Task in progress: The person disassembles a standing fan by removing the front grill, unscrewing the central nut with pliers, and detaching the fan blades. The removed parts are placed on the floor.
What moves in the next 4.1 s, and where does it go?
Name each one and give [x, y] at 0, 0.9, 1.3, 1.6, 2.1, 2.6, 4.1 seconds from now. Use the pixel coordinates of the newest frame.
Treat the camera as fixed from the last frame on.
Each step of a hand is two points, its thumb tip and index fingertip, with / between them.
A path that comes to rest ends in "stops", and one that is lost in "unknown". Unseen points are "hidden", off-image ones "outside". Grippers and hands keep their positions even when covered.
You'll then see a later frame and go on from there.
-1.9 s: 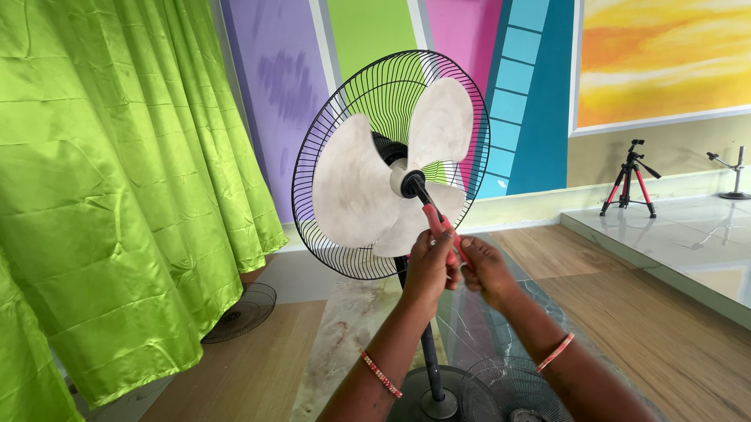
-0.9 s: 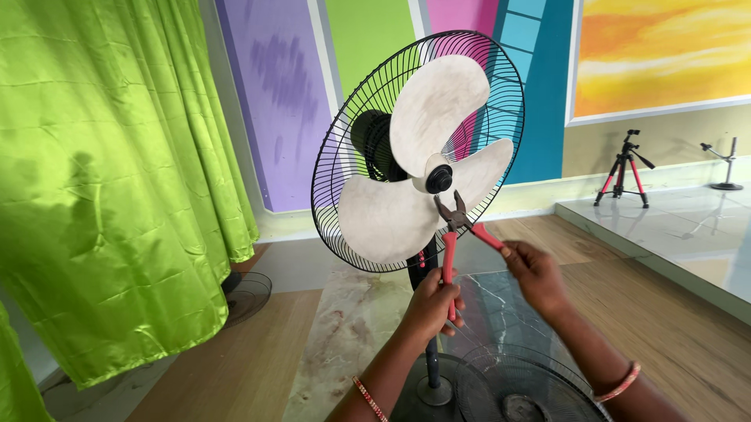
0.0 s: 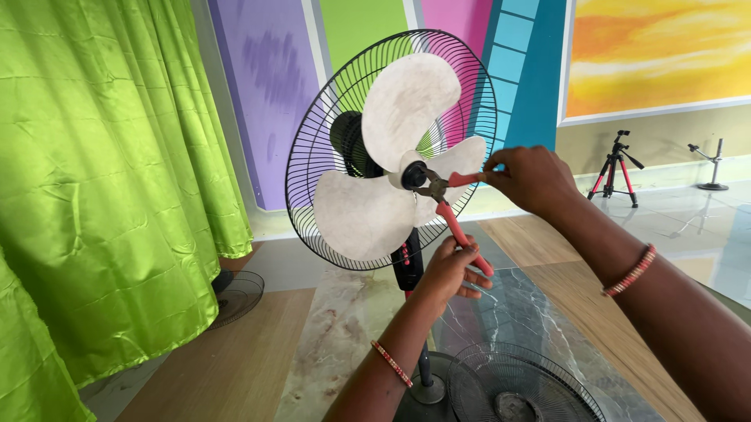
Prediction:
red-handled pliers: [448, 197] [425, 197] [421, 199] [433, 206] [458, 226] [454, 211] [431, 206]
black central nut: [414, 175] [396, 169] [399, 170] [407, 172] [431, 178] [422, 178] [403, 171]
white three-blade fan propeller: [405, 170] [381, 166] [386, 167] [393, 169] [398, 177] stops
left hand: [473, 246]/[474, 245] [432, 215]/[435, 226] [443, 211]/[441, 221] [458, 228]/[454, 235] [462, 281]/[463, 269] [466, 266]/[467, 257] [451, 224]/[449, 230]
right hand: [481, 178]/[491, 173] [464, 204]/[460, 216] [436, 240]/[434, 248] [439, 253]/[433, 253] [504, 237]/[511, 239] [498, 206]/[514, 212] [432, 255]/[436, 263]

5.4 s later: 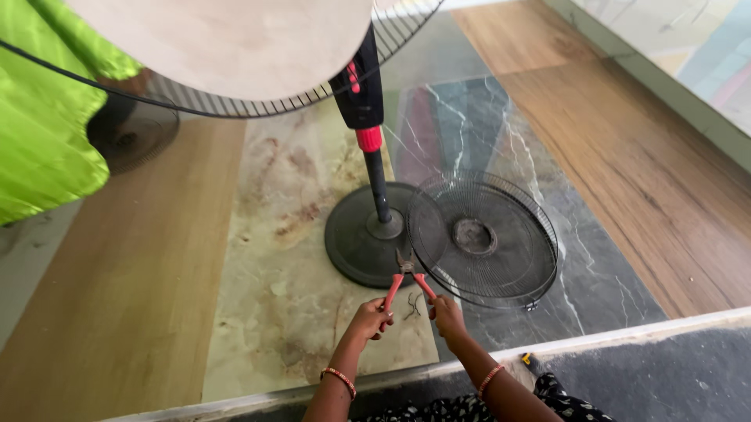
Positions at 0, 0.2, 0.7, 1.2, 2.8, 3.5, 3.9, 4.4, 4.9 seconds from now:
red-handled pliers: [407, 279] [399, 289] [394, 295] [391, 292] hidden hidden hidden hidden hidden
left hand: [392, 312]/[395, 307] [391, 321]/[393, 315] [389, 321]/[386, 308] [389, 323]/[380, 305] outside outside outside outside outside
right hand: [437, 299]/[430, 302] [415, 308]/[413, 312] [394, 324]/[402, 316] [387, 332]/[387, 327] [390, 235]/[384, 234] [354, 9]/outside outside outside/[368, 21] outside/[378, 10]

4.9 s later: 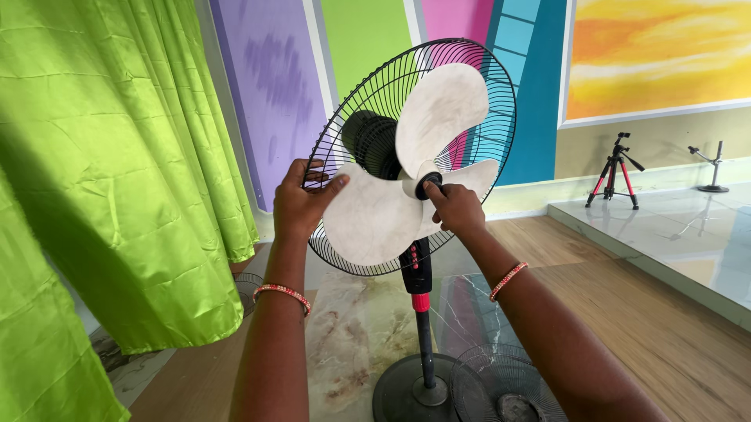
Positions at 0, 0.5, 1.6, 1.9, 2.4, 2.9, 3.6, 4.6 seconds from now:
right hand: [426, 184]/[434, 208] [423, 192]/[444, 190] [425, 193]/[447, 196] [426, 196]/[447, 195] [426, 194]/[447, 195] [428, 191]/[448, 198] [427, 197]/[448, 191] [429, 197]/[450, 190]

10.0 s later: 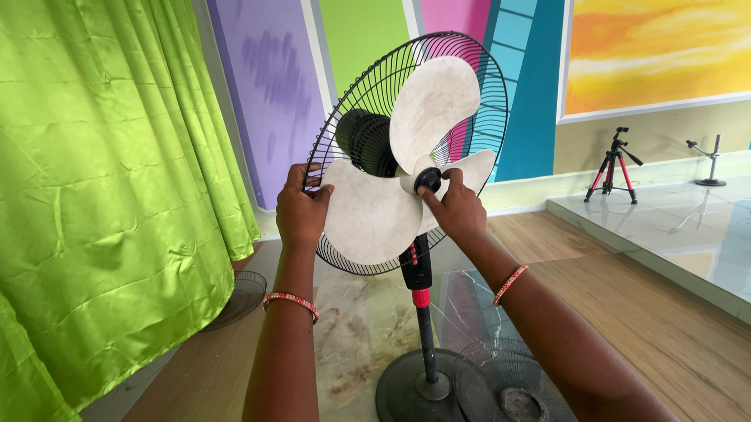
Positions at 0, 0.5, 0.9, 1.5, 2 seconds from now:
left hand: [331, 187]/[316, 173] [325, 189]/[310, 172] [314, 189]/[298, 173] stops
right hand: [423, 190]/[446, 181] [418, 195]/[441, 184] [411, 197]/[433, 184] [409, 187]/[430, 189] [418, 185]/[427, 205]

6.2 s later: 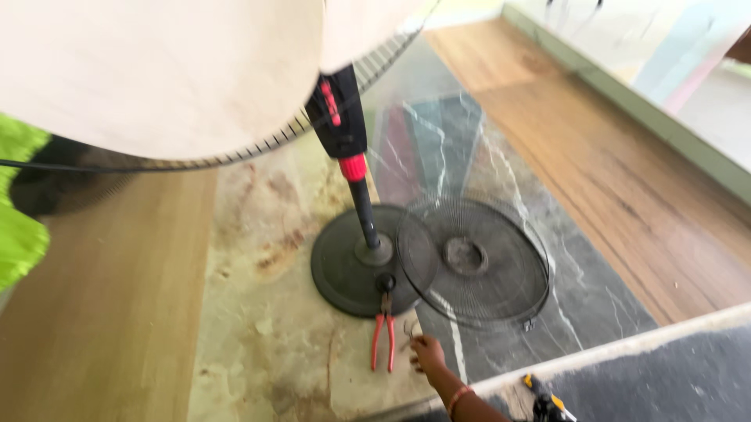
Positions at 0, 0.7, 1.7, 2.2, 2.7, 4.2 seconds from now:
white three-blade fan propeller: [223, 59] outside outside outside outside outside
left hand: [74, 63]/[9, 12] [40, 5]/outside outside outside outside outside
right hand: [409, 339]/[408, 336] [404, 239]/[399, 237] [336, 17]/outside [342, 83]/[361, 8] [333, 86]/[338, 40] [319, 61]/outside

